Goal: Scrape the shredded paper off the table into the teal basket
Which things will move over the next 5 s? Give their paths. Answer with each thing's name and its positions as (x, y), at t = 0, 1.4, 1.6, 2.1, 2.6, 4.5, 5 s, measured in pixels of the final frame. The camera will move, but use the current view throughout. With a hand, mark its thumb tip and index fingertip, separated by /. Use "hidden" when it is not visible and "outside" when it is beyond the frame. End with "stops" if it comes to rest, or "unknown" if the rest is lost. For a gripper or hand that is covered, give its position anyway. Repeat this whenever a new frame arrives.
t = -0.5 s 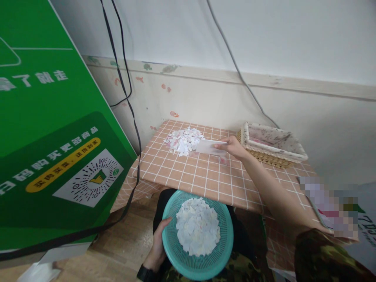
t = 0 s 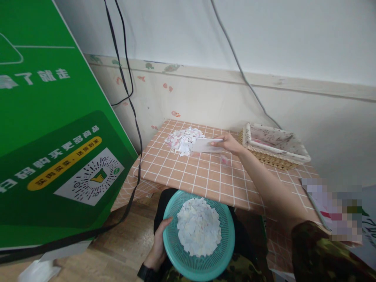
white plastic scraper: (207, 146) (209, 148) (194, 168) (202, 159) (239, 157) (194, 136) (198, 137)
right hand: (212, 145)/(210, 144) (213, 151)/(210, 151) (200, 175)/(191, 165) (207, 169)/(201, 159) (241, 162)/(241, 157) (195, 132)/(193, 134) (197, 133)/(196, 135)

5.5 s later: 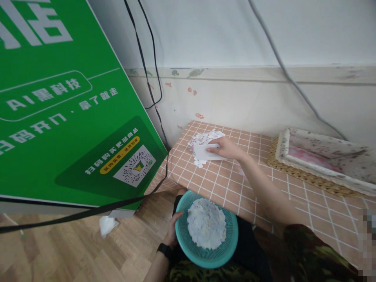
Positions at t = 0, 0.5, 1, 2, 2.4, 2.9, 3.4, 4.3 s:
white plastic scraper: (209, 152) (211, 156) (218, 156) (222, 154) (222, 162) (214, 163) (222, 167) (217, 165)
right hand: (210, 149)/(209, 150) (212, 152)/(210, 153) (216, 152)/(214, 152) (222, 152)/(222, 152) (225, 161)/(223, 161) (218, 161)/(216, 160) (224, 164)/(222, 162) (219, 166)/(215, 163)

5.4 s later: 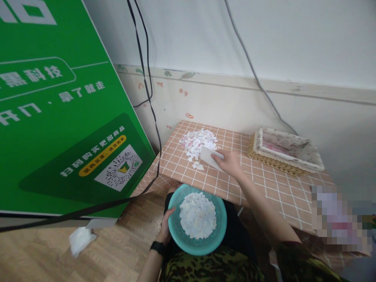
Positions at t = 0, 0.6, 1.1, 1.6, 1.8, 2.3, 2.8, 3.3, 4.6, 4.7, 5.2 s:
teal plastic basket: (197, 219) (197, 219) (197, 220) (195, 218) (191, 215) (187, 215) (187, 214) (187, 214) (183, 212) stops
white plastic scraper: (211, 158) (226, 158) (213, 170) (203, 163) (199, 158) (198, 162) (195, 161) (202, 161) (189, 180) (191, 178) (202, 154)
left hand: (175, 208)/(180, 208) (175, 208)/(179, 208) (175, 208)/(179, 208) (173, 207)/(178, 208) (169, 206)/(173, 206) (164, 204)/(169, 204) (164, 204)/(169, 203) (163, 204)/(168, 203) (158, 200)/(163, 199) stops
right hand: (214, 154)/(212, 154) (229, 155)/(227, 153) (216, 170)/(214, 165) (208, 161)/(206, 159) (203, 158)/(201, 157) (202, 160)/(199, 160) (199, 160)/(195, 160) (207, 161)/(204, 160) (195, 182)/(188, 178) (199, 178)/(193, 175) (207, 153)/(204, 152)

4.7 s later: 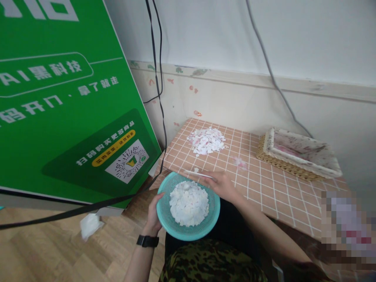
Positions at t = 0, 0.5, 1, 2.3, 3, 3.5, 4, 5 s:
white plastic scraper: (199, 175) (210, 152) (210, 153) (204, 161) (210, 163) (211, 160) (212, 158) (206, 161)
right hand: (206, 175)/(200, 172) (215, 151)/(212, 149) (215, 152)/(211, 151) (210, 160)/(206, 159) (216, 162)/(212, 162) (216, 158)/(213, 157) (215, 154)/(215, 155) (210, 156)/(210, 159)

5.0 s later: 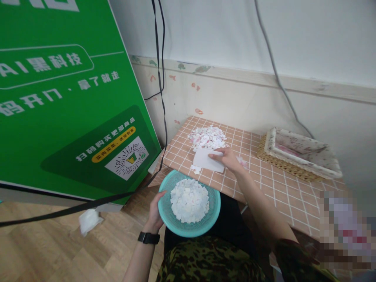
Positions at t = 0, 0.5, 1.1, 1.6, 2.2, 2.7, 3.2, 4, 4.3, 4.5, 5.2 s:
teal plastic basket: (189, 204) (189, 203) (189, 202) (188, 202) (188, 202) (189, 205) (204, 214) stops
white plastic scraper: (208, 160) (216, 164) (209, 172) (210, 169) (187, 170) (212, 163) (218, 161) (219, 152) (219, 150) (224, 152) (223, 159)
left hand: (167, 193)/(171, 191) (167, 192)/(172, 191) (166, 192)/(172, 190) (166, 192)/(170, 191) (165, 192)/(170, 191) (169, 195)/(173, 194) (182, 200)/(187, 201) stops
right hand: (211, 155)/(212, 157) (220, 160)/(220, 161) (214, 168)/(213, 168) (215, 165)/(214, 166) (195, 179)/(188, 172) (218, 174)/(212, 165) (220, 165)/(217, 158) (224, 152)/(221, 150) (224, 149)/(221, 149) (226, 149)/(224, 149) (226, 154)/(223, 153)

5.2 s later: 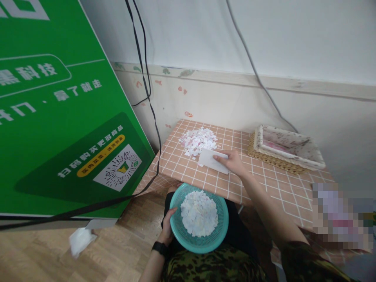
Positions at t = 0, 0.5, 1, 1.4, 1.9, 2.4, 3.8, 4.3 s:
white plastic scraper: (213, 161) (215, 160) (217, 165) (214, 163) (204, 161) (206, 160) (203, 165) (208, 165)
right hand: (216, 156)/(214, 155) (217, 155)/(214, 154) (218, 160)/(216, 159) (216, 159)/(214, 158) (208, 158)/(206, 158) (209, 156)/(208, 155) (206, 159)/(205, 159) (209, 159)/(208, 160)

